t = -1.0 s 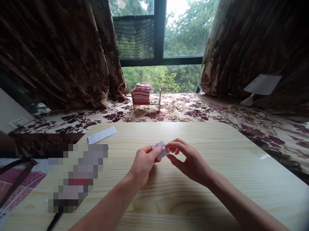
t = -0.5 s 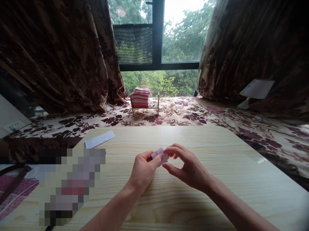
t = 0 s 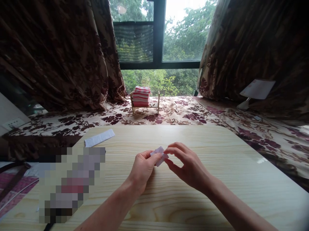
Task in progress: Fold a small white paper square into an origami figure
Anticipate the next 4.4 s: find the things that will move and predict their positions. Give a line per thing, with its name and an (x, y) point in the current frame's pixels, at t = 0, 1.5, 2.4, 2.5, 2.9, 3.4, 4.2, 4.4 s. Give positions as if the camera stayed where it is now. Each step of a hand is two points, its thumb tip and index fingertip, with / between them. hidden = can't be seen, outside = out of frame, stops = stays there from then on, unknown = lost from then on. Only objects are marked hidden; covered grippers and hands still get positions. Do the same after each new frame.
small folded white paper square: (160, 156) (161, 158) (164, 160) (164, 160) (162, 160) (162, 156) (163, 158) (163, 162)
left hand: (165, 153)/(166, 157) (164, 154)/(164, 163) (167, 157)/(168, 166) (167, 157)/(168, 167) (167, 159)/(167, 169) (165, 157)/(165, 165) (167, 158)/(163, 166) (166, 159)/(165, 165)
right hand: (169, 159)/(164, 155) (169, 158)/(165, 160) (171, 157)/(170, 163) (171, 157)/(171, 163) (170, 157)/(170, 163) (168, 158)/(169, 163) (169, 155)/(172, 164) (170, 152)/(174, 163)

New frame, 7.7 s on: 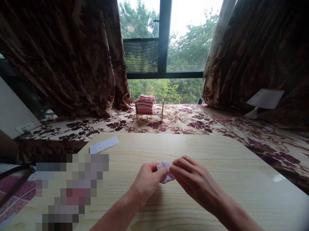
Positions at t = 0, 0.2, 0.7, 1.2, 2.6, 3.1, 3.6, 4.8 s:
small folded white paper square: (166, 172) (166, 172) (167, 170) (166, 171) (165, 166) (166, 166) (167, 171) (174, 177)
left hand: (171, 169)/(170, 177) (171, 168)/(170, 176) (169, 170)/(170, 176) (169, 174)/(168, 180) (167, 165)/(169, 171) (170, 165)/(170, 172) (171, 168)/(170, 177) (179, 172)/(178, 182)
right hand: (173, 173)/(171, 179) (173, 171)/(170, 176) (175, 172)/(173, 177) (176, 173)/(173, 179) (172, 165)/(171, 173) (174, 165)/(174, 174) (172, 168)/(175, 177) (173, 167)/(173, 174)

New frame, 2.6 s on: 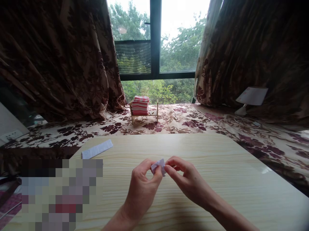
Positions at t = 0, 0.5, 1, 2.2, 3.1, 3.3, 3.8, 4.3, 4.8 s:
small folded white paper square: (159, 167) (159, 167) (160, 172) (167, 178) (167, 168) (164, 165) (161, 169) (162, 170) (161, 174)
left hand: (161, 167)/(163, 172) (163, 166)/(164, 174) (164, 169)/(163, 178) (172, 173)/(171, 183) (162, 165)/(164, 180) (165, 167)/(161, 180) (166, 170)/(164, 178) (167, 171)/(167, 175) (166, 173)/(167, 181)
right hand: (165, 166)/(164, 174) (167, 166)/(168, 174) (165, 169)/(168, 177) (165, 168)/(167, 175) (169, 161)/(171, 171) (170, 160)/(170, 172) (164, 169)/(165, 178) (167, 164)/(169, 174) (166, 174)/(168, 179)

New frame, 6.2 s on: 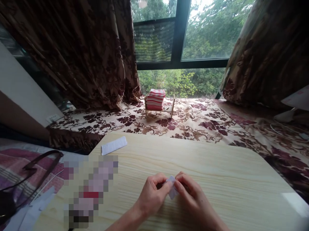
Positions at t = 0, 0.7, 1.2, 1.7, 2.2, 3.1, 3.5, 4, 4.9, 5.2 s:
small folded white paper square: (171, 187) (174, 175) (177, 176) (178, 174) (177, 173) (171, 224) (181, 189) (182, 182) (181, 185) (184, 184)
left hand: (173, 182)/(174, 190) (174, 172)/(174, 184) (178, 177)/(178, 187) (176, 170)/(178, 180) (176, 167)/(178, 174) outside (183, 192)/(185, 198) (183, 186)/(182, 182) (169, 170)/(174, 183) (177, 184)/(179, 186)
right hand: (175, 182)/(176, 192) (179, 172)/(179, 181) (182, 172)/(181, 181) (179, 175)/(181, 186) (182, 170)/(181, 183) (188, 227)/outside (190, 180)/(184, 176) (191, 182)/(188, 184) (192, 192)/(186, 192) (196, 193)/(192, 193)

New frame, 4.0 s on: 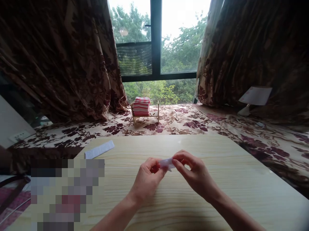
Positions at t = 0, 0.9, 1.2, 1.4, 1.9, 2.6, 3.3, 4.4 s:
small folded white paper square: (167, 164) (165, 165) (168, 163) (165, 164) (161, 163) stops
left hand: (168, 167)/(168, 166) (153, 154)/(160, 167) (162, 165)/(164, 167) (160, 161)/(165, 168) (160, 161)/(163, 167) (163, 164)/(167, 168) (165, 167)/(167, 177) (167, 168)/(169, 176)
right hand: (174, 160)/(172, 164) (175, 167)/(170, 167) (178, 166)/(173, 165) (177, 169)/(171, 168) (169, 173)/(162, 170) (168, 171)/(164, 172) (168, 170)/(166, 174) (168, 162)/(169, 171)

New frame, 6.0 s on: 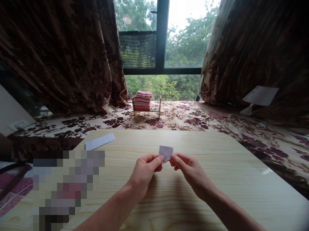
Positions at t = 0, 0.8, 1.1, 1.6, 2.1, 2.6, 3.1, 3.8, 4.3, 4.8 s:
small folded white paper square: (166, 153) (167, 154) (164, 152) (166, 153) (167, 151) (167, 154) (171, 148) (161, 155) (163, 157) (161, 158)
left hand: (166, 157)/(167, 161) (168, 159)/(169, 161) (165, 156)/(165, 164) (160, 153)/(163, 163) (168, 161)/(174, 165) (164, 156)/(169, 159) (165, 156)/(164, 147) (161, 154)/(162, 161) (163, 156)/(163, 164) (163, 160)/(161, 169)
right hand: (169, 155)/(168, 164) (168, 158)/(167, 162) (171, 155)/(169, 160) (172, 159)/(169, 160) (172, 160)/(167, 159) (179, 155)/(178, 148) (179, 152)/(178, 156) (170, 166)/(164, 161) (168, 169)/(160, 167) (166, 169)/(161, 170)

